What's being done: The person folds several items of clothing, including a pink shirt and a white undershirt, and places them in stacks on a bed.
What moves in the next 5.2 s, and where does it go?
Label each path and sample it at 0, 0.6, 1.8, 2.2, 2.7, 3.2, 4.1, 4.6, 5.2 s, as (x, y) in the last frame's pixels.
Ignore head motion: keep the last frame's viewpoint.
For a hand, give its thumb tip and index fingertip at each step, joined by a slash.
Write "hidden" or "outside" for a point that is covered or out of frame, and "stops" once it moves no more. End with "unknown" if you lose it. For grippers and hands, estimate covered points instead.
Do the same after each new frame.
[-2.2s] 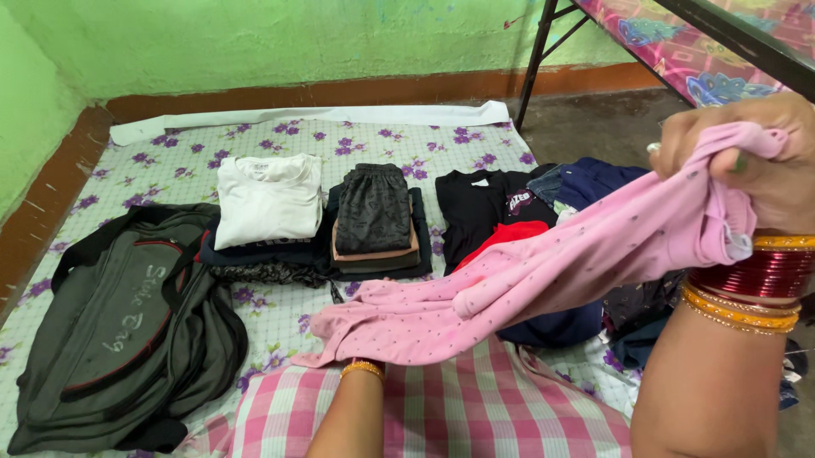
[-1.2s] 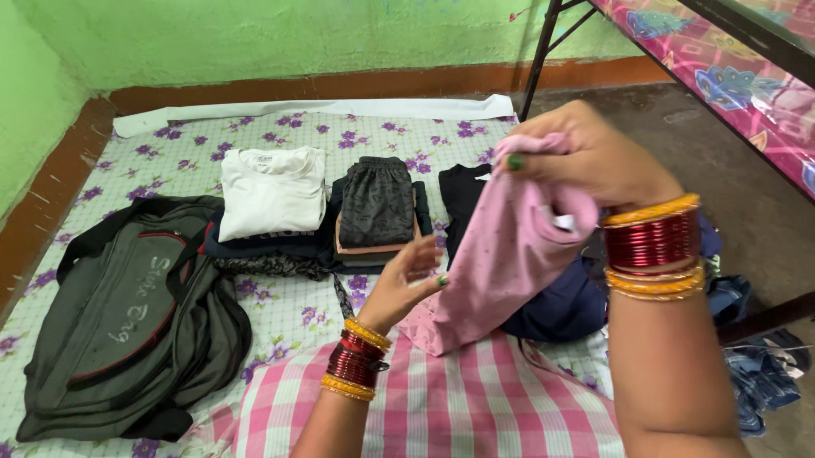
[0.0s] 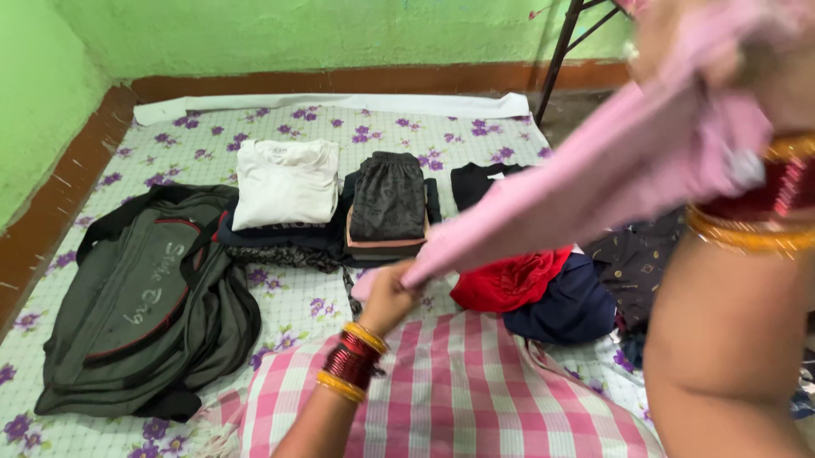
pink dotted shirt: (579, 184) (570, 364) (562, 363) (554, 363) (547, 360) (550, 357) (471, 311) (509, 341) (470, 326)
left hand: (428, 285)/(438, 278) (487, 357)/(484, 334) (464, 366)/(460, 350) (452, 335)/(437, 318) (413, 301)/(377, 292) (426, 313)/(404, 314) (374, 226)/(376, 220) (496, 357)/(494, 339) (435, 336)/(466, 360)
right hand: (643, 130)/(628, 131) (728, 385)/(712, 373) (717, 394)/(694, 373) (670, 391)/(665, 386) (652, 401)/(642, 372) (640, 376)/(630, 359) (596, 352)/(588, 354) (574, 351)/(571, 357) (442, 271)/(439, 258)

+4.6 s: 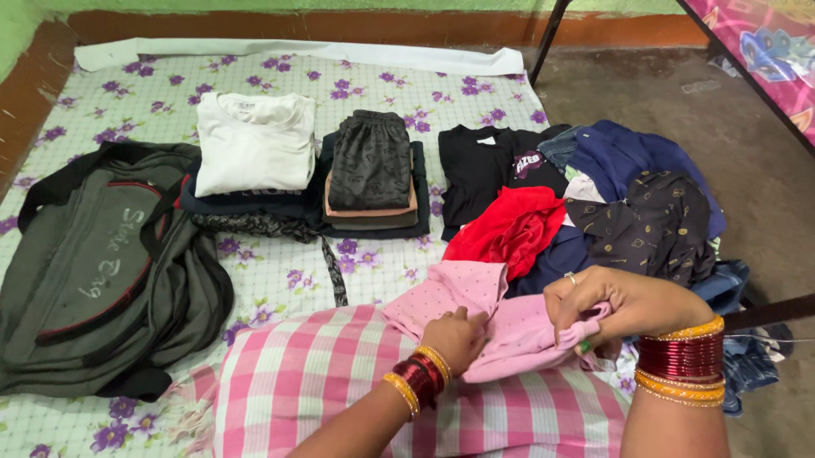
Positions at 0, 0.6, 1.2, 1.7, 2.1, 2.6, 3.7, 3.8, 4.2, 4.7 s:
pink dotted shirt: (499, 324) (457, 304) (445, 306) stops
left hand: (483, 336)/(482, 317) (421, 314)/(451, 337) (434, 343)/(436, 350) (438, 329)/(433, 346) (466, 301)/(478, 284) (471, 295)/(475, 289) (451, 363)/(444, 349) (447, 361)/(446, 354) (447, 378)/(442, 368) (447, 377)/(446, 366)
right hand: (574, 345)/(570, 349) (429, 247)/(425, 232) (501, 277)/(500, 275) (498, 285)/(497, 271) (485, 281)/(481, 277) (493, 279)/(485, 275) (496, 309)/(491, 310) (497, 308)/(492, 309) (509, 309)/(506, 313) (510, 313)/(514, 309)

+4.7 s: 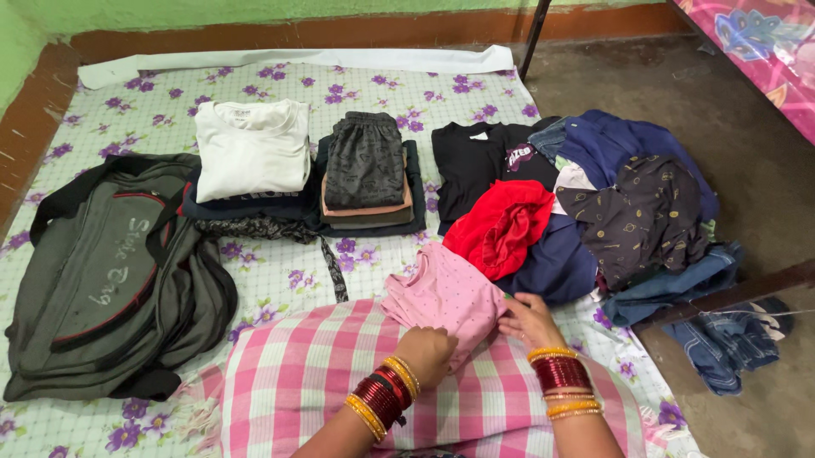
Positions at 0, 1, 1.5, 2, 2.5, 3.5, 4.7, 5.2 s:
pink dotted shirt: (444, 299) (451, 301) (449, 246) (420, 275) (441, 285) (452, 286) (426, 278) (422, 270)
left hand: (446, 364)/(445, 353) (458, 367)/(454, 364) (401, 277)/(447, 274) (316, 284)/(384, 240) (356, 280)/(431, 250) (399, 299)/(440, 273) (346, 260)/(389, 245) (339, 256)/(380, 239)
right hand: (507, 300)/(512, 296) (472, 299)/(468, 297) (495, 249)/(473, 241) (488, 296)/(495, 275) (397, 305)/(445, 243) (415, 296)/(434, 238) (510, 284)/(507, 271) (513, 291)/(509, 284)

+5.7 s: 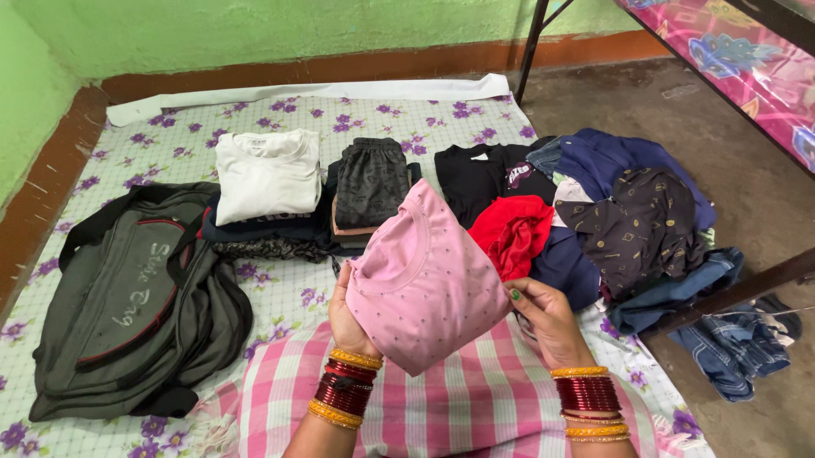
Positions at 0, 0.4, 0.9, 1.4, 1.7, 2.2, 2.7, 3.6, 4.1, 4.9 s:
pink dotted shirt: (427, 277) (427, 275) (427, 277) (447, 306) (453, 316) (444, 322) (398, 318) (310, 224) (264, 152) (266, 152)
left hand: (346, 264)/(383, 246) (345, 265)/(382, 247) (350, 267)/(386, 250) (380, 264)/(415, 258) (383, 270)/(415, 266) (403, 319)/(398, 287) (358, 302)/(356, 278) (283, 242)/(265, 201) (238, 173)/(219, 130) (227, 176)/(213, 173)
right hand: (513, 297)/(504, 290) (524, 286)/(514, 285) (516, 283)/(508, 279) (480, 291)/(474, 269) (491, 281)/(478, 282) (489, 291)/(477, 285) (433, 319)/(423, 306) (350, 208)/(344, 194) (296, 142)/(297, 127) (330, 176)/(330, 173)

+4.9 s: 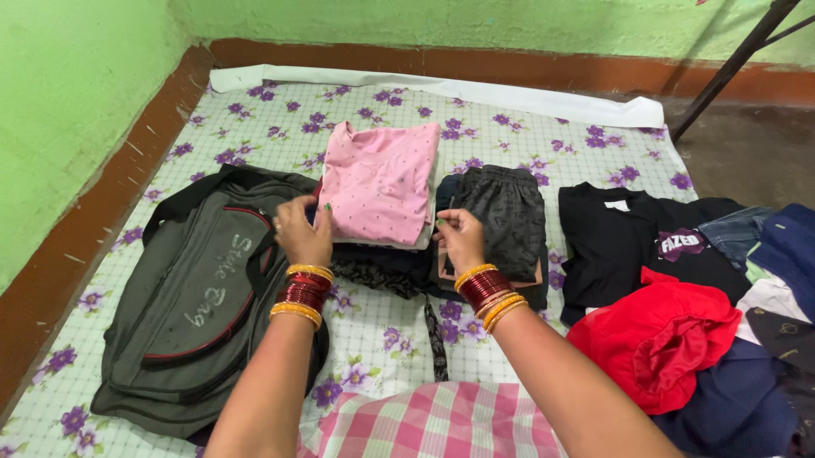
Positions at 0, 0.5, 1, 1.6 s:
left hand: (328, 207)/(314, 202) (404, 227)/(397, 230) (399, 225)/(393, 227) (373, 232)/(367, 196)
right hand: (441, 221)/(440, 215) (421, 213)/(425, 205) (425, 210)/(421, 201) (400, 242)/(397, 227)

